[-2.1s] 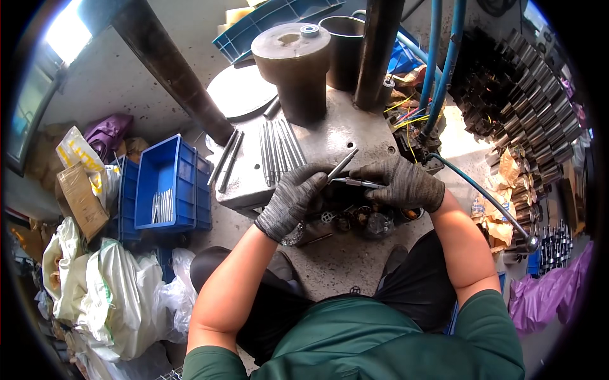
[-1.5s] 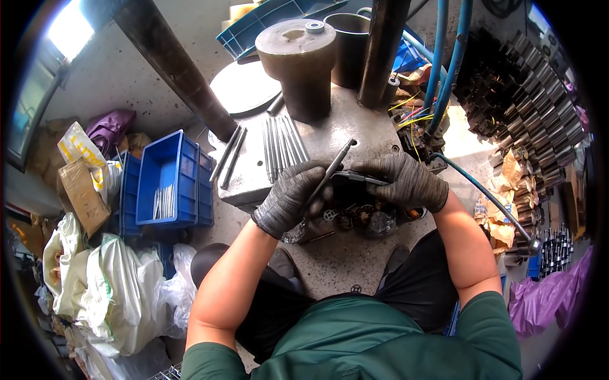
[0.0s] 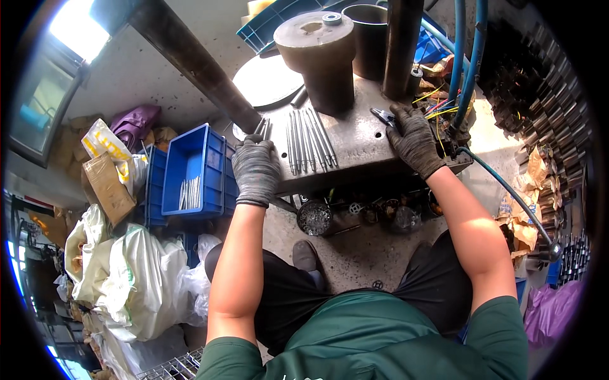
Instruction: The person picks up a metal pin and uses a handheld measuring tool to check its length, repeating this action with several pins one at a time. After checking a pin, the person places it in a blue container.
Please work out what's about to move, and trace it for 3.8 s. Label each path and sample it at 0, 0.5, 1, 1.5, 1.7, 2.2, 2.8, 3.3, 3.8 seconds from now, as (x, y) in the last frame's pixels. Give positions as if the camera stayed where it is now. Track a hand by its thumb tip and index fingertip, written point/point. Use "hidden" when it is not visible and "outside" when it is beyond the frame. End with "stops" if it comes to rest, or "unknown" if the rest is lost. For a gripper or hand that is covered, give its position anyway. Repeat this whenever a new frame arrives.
steel pin: (265, 131) (258, 142) (217, 180) hidden hidden hidden hidden hidden hidden
small bunch of steel pins: (261, 131) (253, 142) (211, 180) (198, 180) (203, 185) hidden hidden hidden hidden
metal pliers: (388, 121) (386, 120) (397, 119) (403, 122) (401, 123) (386, 119) (390, 118) (395, 125) (395, 125)
left hand: (268, 153)/(269, 144) (257, 155)/(246, 143) (221, 193)/(222, 183) (200, 189)/(195, 183) (207, 194)/(202, 188) (189, 202)/(187, 199) (184, 162)/(184, 154) (233, 140)/(235, 130) (252, 126)/(254, 118)
right hand: (392, 128)/(395, 106) (391, 128)/(392, 109) (400, 128)/(401, 110) (409, 131)/(410, 116) (408, 131)/(408, 116) (392, 126)/(391, 114) (395, 139)/(388, 126) (333, 214)/(342, 212) (337, 211)/(340, 203)

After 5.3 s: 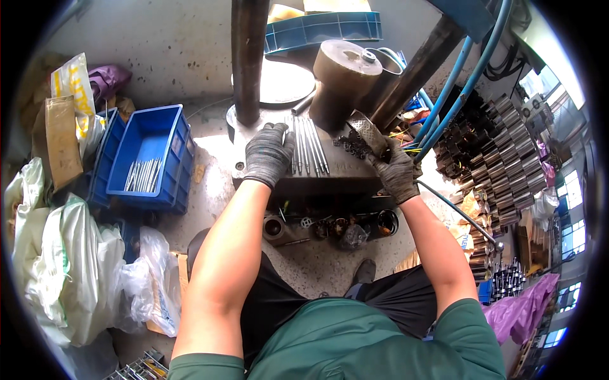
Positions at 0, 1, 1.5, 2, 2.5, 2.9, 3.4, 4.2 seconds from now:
metal pliers: (378, 152) (378, 152) (378, 152) (377, 151) (363, 135) (408, 146) (392, 168) (379, 150)
round shallow metal tin: (366, 134) (283, 224) (272, 228) stops
steel pin: (286, 144) (286, 144) (286, 144) (273, 132) (270, 125) (286, 116) (360, 139) (339, 127)
left hand: (290, 135)/(283, 128) (283, 134)/(273, 126) (279, 138)/(274, 124) (271, 147)/(257, 122) (249, 119)/(245, 101) (272, 133)/(272, 129) (339, 145)/(340, 139) (325, 137)/(323, 131)
right hand: (370, 157)/(380, 139) (298, 226)/(297, 227) (297, 233)/(299, 232) (380, 151)/(383, 142) (360, 137)/(363, 131) (418, 123)/(414, 122) (401, 151)/(392, 152) (389, 143)/(376, 145)

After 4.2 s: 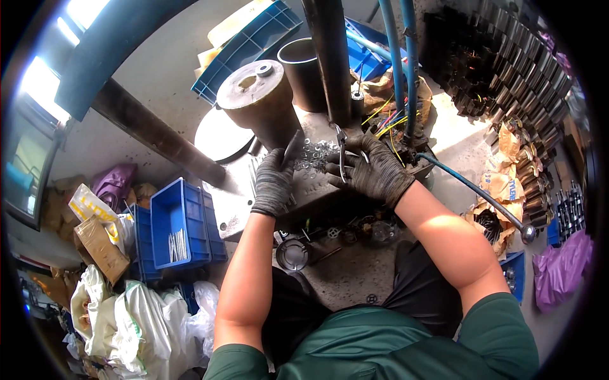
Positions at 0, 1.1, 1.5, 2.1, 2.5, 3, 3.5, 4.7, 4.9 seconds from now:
metal pliers: (344, 152) (322, 171) (324, 168) (325, 169) (331, 162) (349, 157) (333, 182) (334, 197) (326, 203)
steel pin: (290, 150) (274, 163) (275, 164) (275, 164) (281, 158) (295, 162) (307, 171) (263, 169) (264, 169)
left hand: (292, 160)/(289, 154) (290, 165)/(288, 166) (292, 164)/(290, 163) (290, 161)/(289, 162) (282, 168)/(290, 164) (297, 177)/(296, 161) (295, 178)/(305, 172) (261, 180)/(279, 160) (269, 178)/(279, 160)
right hand: (350, 139)/(341, 145) (346, 176)/(323, 158) (343, 175)/(323, 157) (342, 175)/(323, 156) (340, 173)/(332, 151) (355, 169)/(335, 148) (354, 195)/(331, 177) (338, 205)/(330, 183) (337, 207)/(327, 184)

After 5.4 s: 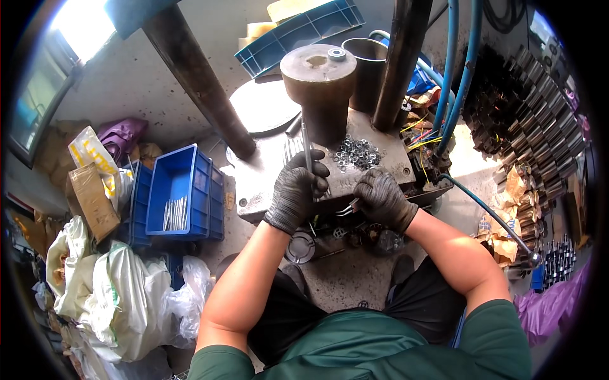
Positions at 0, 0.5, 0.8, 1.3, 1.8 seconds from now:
metal pliers: (351, 207) (382, 176) (383, 173) (353, 176) (355, 176)
steel pin: (307, 148) (349, 164) (336, 159) (300, 150) (308, 155)
left hand: (312, 174)/(321, 155) (358, 191)/(358, 178) (346, 179)/(343, 173) (321, 165)/(317, 166) (327, 169)/(321, 169)
right hand: (357, 202)/(360, 195) (363, 182)/(364, 176) (373, 173)/(361, 175) (375, 194)/(358, 162) (377, 187)/(358, 161)

